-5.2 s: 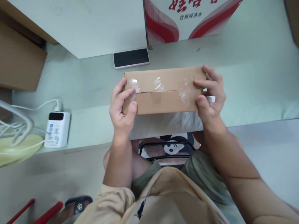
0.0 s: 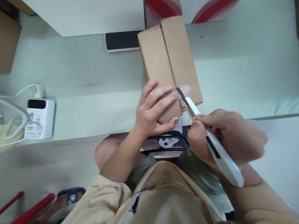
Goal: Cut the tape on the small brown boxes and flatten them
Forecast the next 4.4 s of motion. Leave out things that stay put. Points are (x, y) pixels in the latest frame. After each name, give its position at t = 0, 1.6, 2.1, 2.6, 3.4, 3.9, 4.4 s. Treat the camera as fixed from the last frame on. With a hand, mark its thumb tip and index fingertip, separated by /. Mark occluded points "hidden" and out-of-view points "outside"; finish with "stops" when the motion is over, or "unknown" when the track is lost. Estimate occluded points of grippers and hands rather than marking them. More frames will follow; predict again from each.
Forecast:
small brown cardboard box: (170, 65) (168, 67) (159, 60) (166, 65) (164, 62) (169, 72) (154, 78)
white utility knife: (211, 140) hidden (233, 77) (212, 88) (216, 87) (236, 85) (234, 84)
left hand: (178, 124)/(178, 98) (176, 125)/(172, 97) (144, 108)/(132, 84) (131, 88)/(127, 82) (135, 84)/(122, 80) (132, 87)/(126, 82) unknown

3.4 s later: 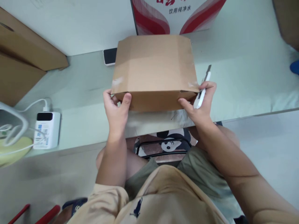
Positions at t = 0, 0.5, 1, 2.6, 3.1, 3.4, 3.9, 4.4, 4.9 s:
small brown cardboard box: (154, 72) (160, 80) (146, 87) outside (242, 4) stops
small brown cardboard box: (30, 44) (30, 44) (30, 44) (30, 44) (30, 44) (30, 44) (30, 44) (13, 31) (20, 34)
white utility knife: (202, 90) (220, 88) (218, 87) outside (274, 35) (238, 56) (154, 56) outside outside
right hand: (180, 100)/(197, 90) (208, 91)/(209, 85) (201, 89)/(208, 86) outside (258, 31)/(249, 39) (227, 47)/(219, 55) (144, 57)/(143, 62) (0, 38)/outside outside

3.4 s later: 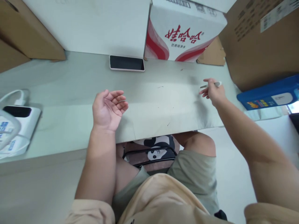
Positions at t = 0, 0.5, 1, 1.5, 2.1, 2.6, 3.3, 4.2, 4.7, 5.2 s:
small brown cardboard box: (29, 32) (29, 32) (9, 11) (17, 18) (123, 87) (155, 100) (147, 101) (135, 90) (138, 69) (162, 79)
white utility knife: (213, 85) (162, 72) outside outside (159, 106) (187, 115) (188, 118) (187, 108) (182, 113) (191, 111)
left hand: (107, 88)/(119, 93) (78, 87)/(95, 93) (56, 94)/(69, 95) (52, 95)/(64, 97) (3, 100)/(16, 94) (97, 84)/(111, 91) (131, 88)/(130, 79) (104, 83)/(103, 74) (100, 85)/(100, 78) (133, 87)/(135, 96)
right hand: (207, 78)/(202, 82) (154, 72)/(152, 75) (10, 18)/outside outside (147, 102)/(139, 98) (173, 109)/(190, 90) (177, 116)/(171, 106) (180, 103)/(176, 97) (171, 111)/(169, 91) (179, 110)/(197, 82)

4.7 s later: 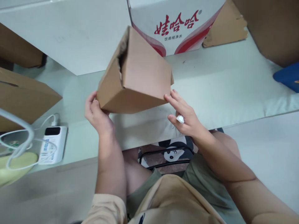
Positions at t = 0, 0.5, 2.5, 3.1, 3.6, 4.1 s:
small brown cardboard box: (135, 75) (159, 79) (157, 96) stops
white utility knife: (180, 118) (188, 116) hidden (192, 131) (206, 121) (222, 110)
left hand: (100, 100)/(100, 94) (125, 98)/(133, 103) (157, 113)/(161, 102) (157, 116)/(162, 100) (156, 117)/(162, 101) (154, 119)/(159, 104)
right hand: (166, 117)/(161, 95) (174, 116)/(189, 80) unknown

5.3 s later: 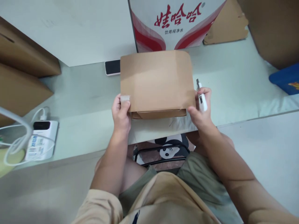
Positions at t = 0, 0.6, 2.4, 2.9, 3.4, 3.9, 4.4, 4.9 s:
small brown cardboard box: (157, 84) (157, 84) hidden (141, 85) (141, 85) (153, 91) (298, 49) (229, 25)
white utility knife: (201, 98) (201, 99) hidden (202, 96) (178, 115) (177, 114) stops
right hand: (186, 109)/(196, 96) (188, 102)/(195, 98) unknown

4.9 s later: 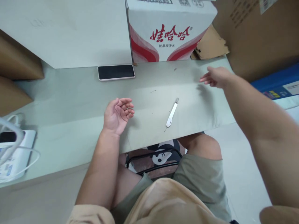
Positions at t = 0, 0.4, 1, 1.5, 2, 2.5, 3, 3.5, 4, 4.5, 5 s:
small brown cardboard box: (12, 96) (12, 96) (12, 96) outside (130, 103) (139, 99) (141, 101) (144, 104) (127, 93) (141, 86) (139, 84)
left hand: (118, 94)/(129, 101) (102, 96)/(114, 103) (26, 120)/(36, 127) (1, 134)/(24, 140) (21, 138)/(53, 104) (108, 141)/(116, 103) (120, 125)/(96, 97) (117, 118)/(116, 105) (79, 109)/(79, 99) (113, 105)/(129, 106) (117, 105)/(134, 111)

